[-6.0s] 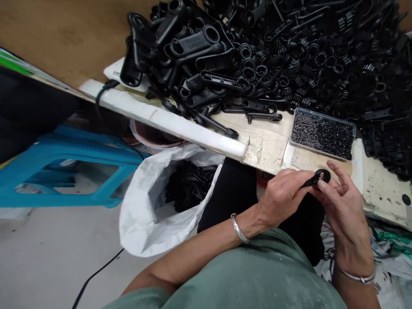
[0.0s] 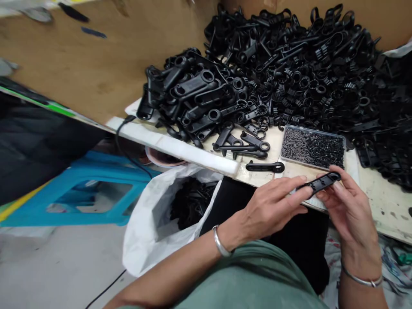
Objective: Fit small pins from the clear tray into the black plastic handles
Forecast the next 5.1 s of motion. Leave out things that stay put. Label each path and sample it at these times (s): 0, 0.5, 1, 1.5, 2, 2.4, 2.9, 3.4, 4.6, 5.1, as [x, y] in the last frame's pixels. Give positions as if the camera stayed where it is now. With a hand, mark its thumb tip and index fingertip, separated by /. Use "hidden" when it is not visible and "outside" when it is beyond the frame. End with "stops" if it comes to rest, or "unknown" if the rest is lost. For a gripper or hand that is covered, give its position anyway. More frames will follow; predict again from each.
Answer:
black plastic handle: [317, 185] [314, 186] [314, 183] [323, 185] [299, 182] [304, 179] stops
left hand: [305, 211]/[314, 191] [300, 191]/[304, 176] [302, 191]/[305, 178] [312, 209]/[312, 197] [287, 184]/[291, 178] [294, 180]/[295, 180] [309, 151]/[305, 162] [306, 145]/[305, 155] unknown
right hand: [333, 180]/[330, 167] [326, 193]/[329, 177] [329, 192]/[337, 176] [318, 194]/[315, 185] [306, 180]/[302, 181] [332, 165]/[328, 162] [324, 159]/[321, 161] [330, 159]/[328, 156] [331, 169]/[331, 165] [316, 157]/[315, 154]

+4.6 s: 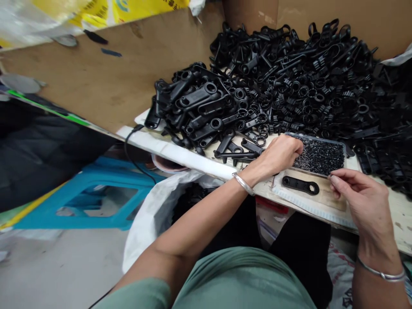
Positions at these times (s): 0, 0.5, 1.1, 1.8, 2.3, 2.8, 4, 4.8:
black plastic handle: [301, 185] [301, 185] [301, 185] hidden hidden hidden [308, 193] [307, 198]
small pin: hidden hidden [319, 174] [324, 188] [322, 191] [321, 193] [328, 201] [315, 198]
right hand: [330, 177]/[330, 173] [315, 165]/[313, 162] [319, 173]/[322, 168] [323, 192]/[328, 185] [319, 193]/[322, 187] [321, 196]/[319, 191] [328, 203]/[328, 201] [316, 202]/[314, 200]

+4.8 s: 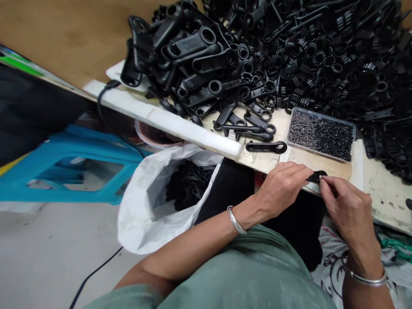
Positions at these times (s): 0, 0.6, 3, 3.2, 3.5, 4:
black plastic handle: [267, 147] [267, 147] [273, 144] [274, 142] [304, 168] [301, 165]
left hand: [309, 178]/[312, 176] [309, 179]/[312, 178] [268, 141]/[270, 146] [268, 140]/[272, 146] [296, 162]/[295, 171] [295, 172]/[296, 167]
right hand: [322, 181]/[319, 180] [319, 178]/[318, 189] unknown

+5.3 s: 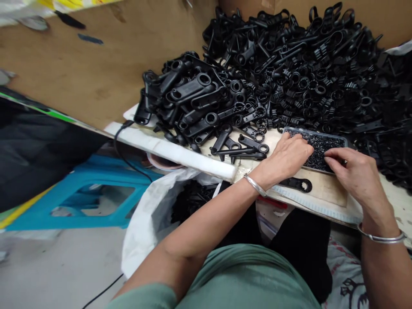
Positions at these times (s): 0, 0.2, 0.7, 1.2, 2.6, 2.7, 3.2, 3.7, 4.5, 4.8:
small pin: hidden hidden hidden hidden hidden hidden hidden hidden [325, 176] [313, 181]
left hand: [304, 152]/[304, 160] [299, 150]/[304, 158] [296, 152]/[305, 154] [296, 160]/[305, 161] [290, 168]/[296, 168] [288, 167]/[295, 168] [288, 170]/[298, 170] [293, 173]/[302, 174] [304, 181]/[312, 180] [305, 185]/[315, 183]
right hand: [327, 158]/[321, 156] [316, 160]/[309, 157] [315, 158]/[313, 162] [315, 158]/[315, 158] [324, 157]/[320, 153] [323, 153]/[321, 147] [327, 152]/[326, 149] [327, 154]/[324, 149] [326, 183]/[330, 176] [316, 193]/[322, 185]

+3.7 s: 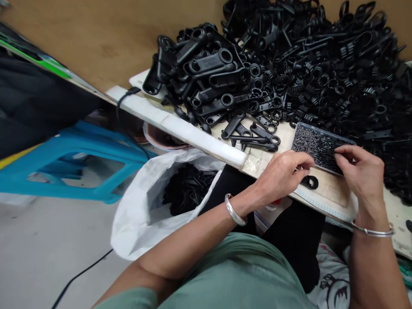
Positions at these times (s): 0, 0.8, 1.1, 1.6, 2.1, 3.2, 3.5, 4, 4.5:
small pin: hidden [336, 175] [325, 178] [321, 183] [322, 186] [323, 191] [320, 190] [312, 186] [314, 187]
left hand: [304, 169]/[314, 170] [315, 177]/[324, 177] [316, 181]/[327, 181] [315, 183]/[326, 183] [315, 185]/[323, 186] [296, 182]/[301, 179] [299, 185]/[302, 183] stops
right hand: [337, 155]/[334, 150] [337, 182]/[341, 176] [327, 189]/[333, 184] [318, 189]/[325, 185] [321, 189]/[324, 184] [328, 194]/[325, 194] [324, 192]/[320, 194] [315, 192]/[310, 191] [319, 192]/[315, 194]

